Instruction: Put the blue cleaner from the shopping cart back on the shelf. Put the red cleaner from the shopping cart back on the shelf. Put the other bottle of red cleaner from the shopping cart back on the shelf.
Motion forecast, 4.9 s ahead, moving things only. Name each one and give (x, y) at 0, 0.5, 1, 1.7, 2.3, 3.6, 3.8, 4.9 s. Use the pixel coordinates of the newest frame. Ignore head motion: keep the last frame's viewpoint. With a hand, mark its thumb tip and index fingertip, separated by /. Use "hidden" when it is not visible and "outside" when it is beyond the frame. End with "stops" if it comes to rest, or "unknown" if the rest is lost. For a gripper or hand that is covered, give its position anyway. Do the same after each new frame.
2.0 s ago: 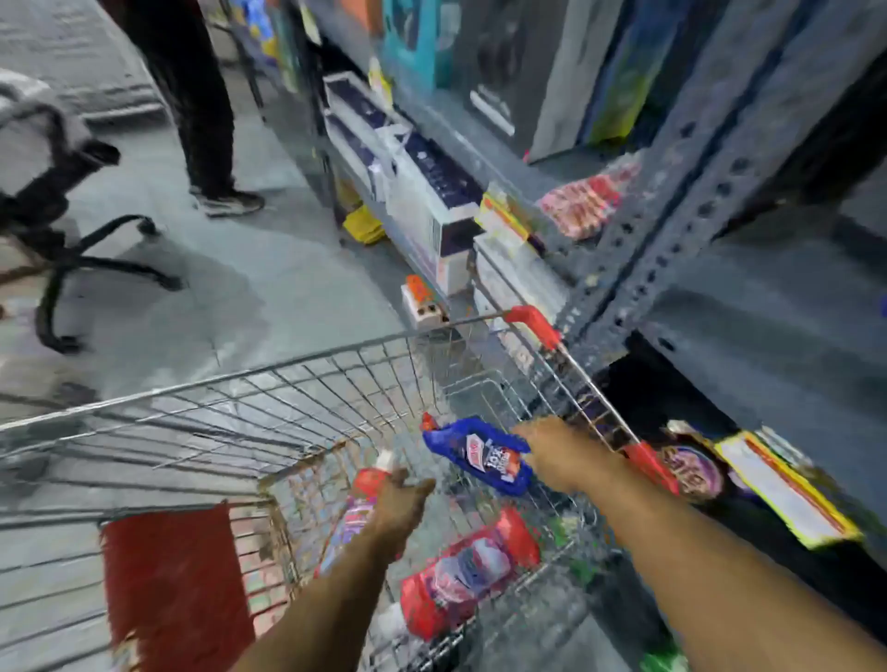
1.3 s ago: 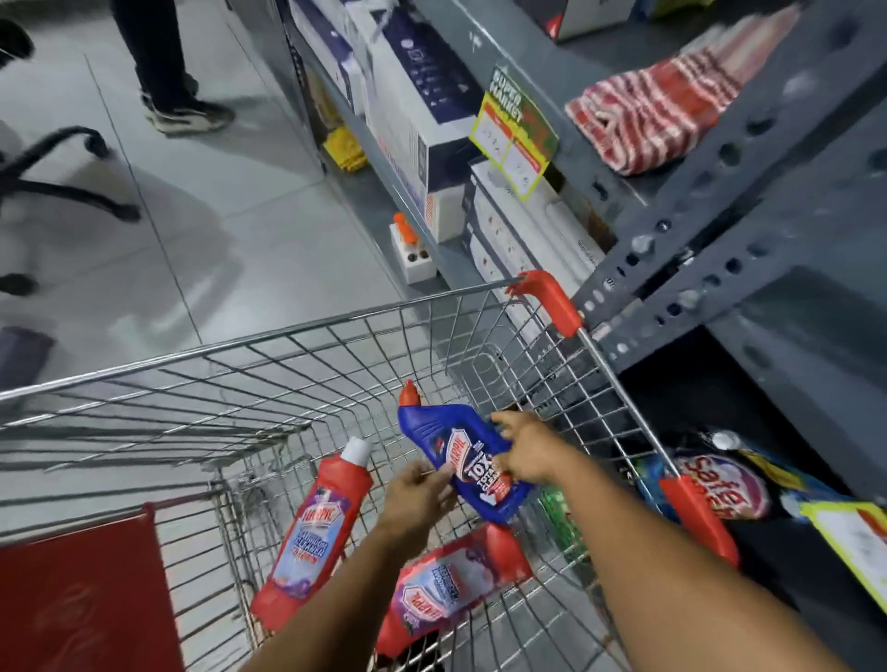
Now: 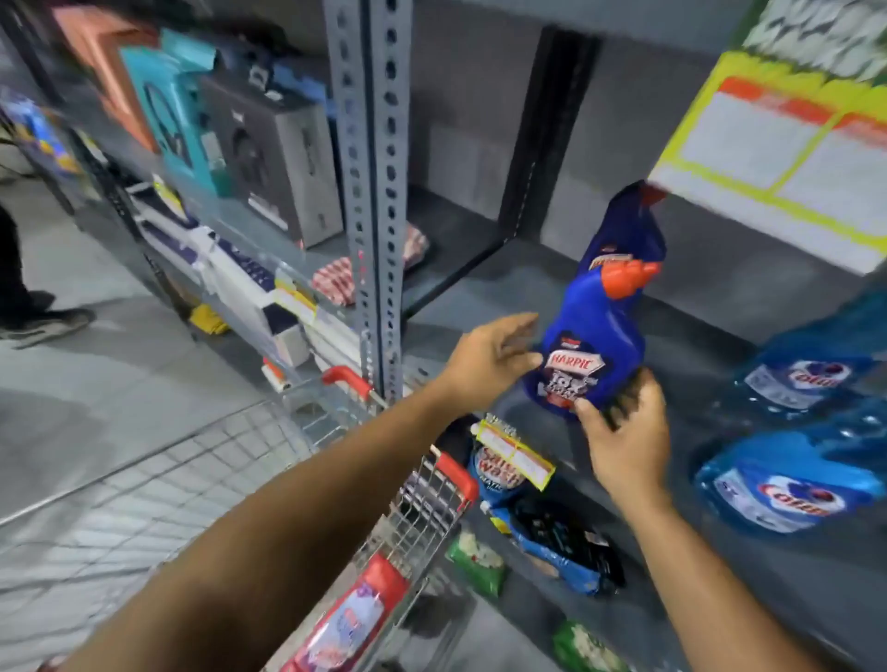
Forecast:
blue Harpic bottle with orange cap: (588, 346) (571, 331) stops
red Harpic bottle with white cap: (346, 621) (346, 621) (322, 642) (302, 568) (431, 469) outside stops
left hand: (533, 363)/(527, 325) (269, 667)/(269, 666) outside (265, 562)/(248, 556) (411, 414)/(417, 393) outside outside outside/(187, 665)
right hand: (583, 401)/(622, 366) (347, 548)/(327, 524) (334, 611)/(332, 616) (331, 567)/(319, 542) (455, 497)/(454, 439) outside outside (238, 606)/(248, 597)

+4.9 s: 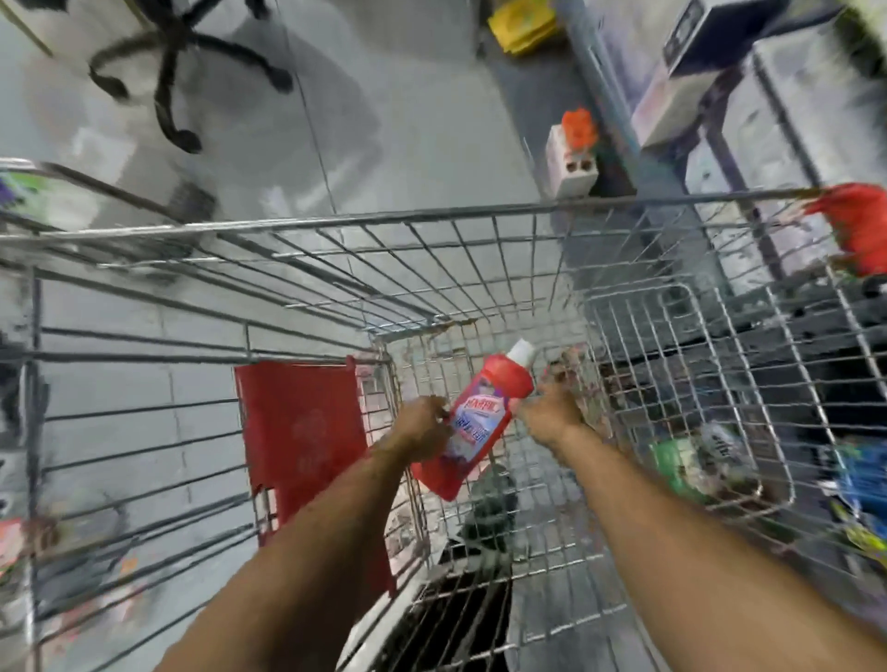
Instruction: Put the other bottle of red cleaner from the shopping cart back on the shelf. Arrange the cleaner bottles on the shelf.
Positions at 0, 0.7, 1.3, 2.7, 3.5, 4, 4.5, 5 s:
red Harpic bottle with white cap: (474, 423) (533, 413) hidden hidden hidden hidden hidden hidden
left hand: (448, 427)/(446, 415) (511, 438)/(521, 412) unknown
right hand: (509, 402)/(516, 397) (556, 400)/(562, 380) unknown

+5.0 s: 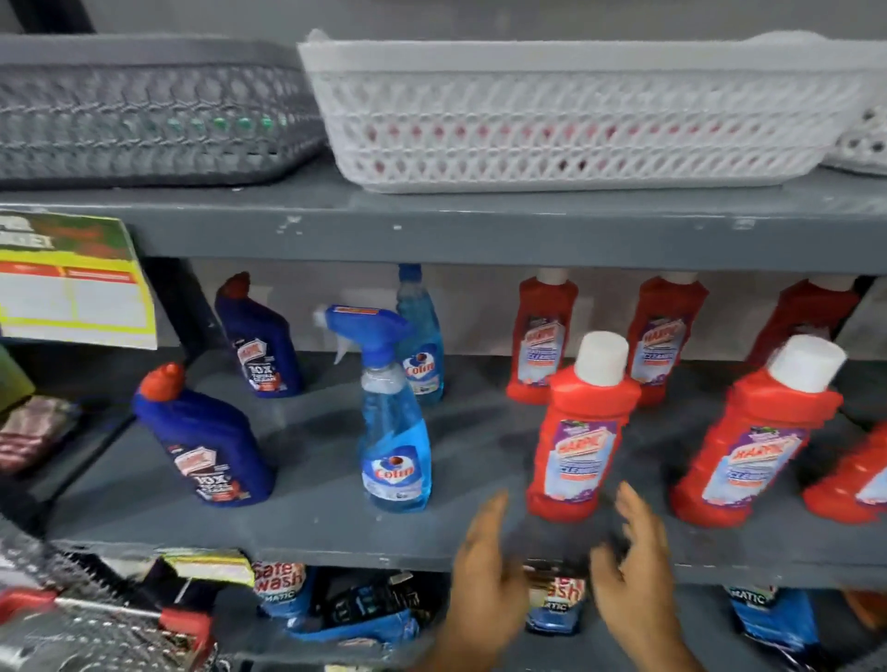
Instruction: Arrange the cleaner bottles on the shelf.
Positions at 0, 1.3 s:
left hand: (503, 562)/(512, 490) (178, 531)/(189, 452)
right hand: (599, 550)/(611, 483) (249, 533)/(252, 467)

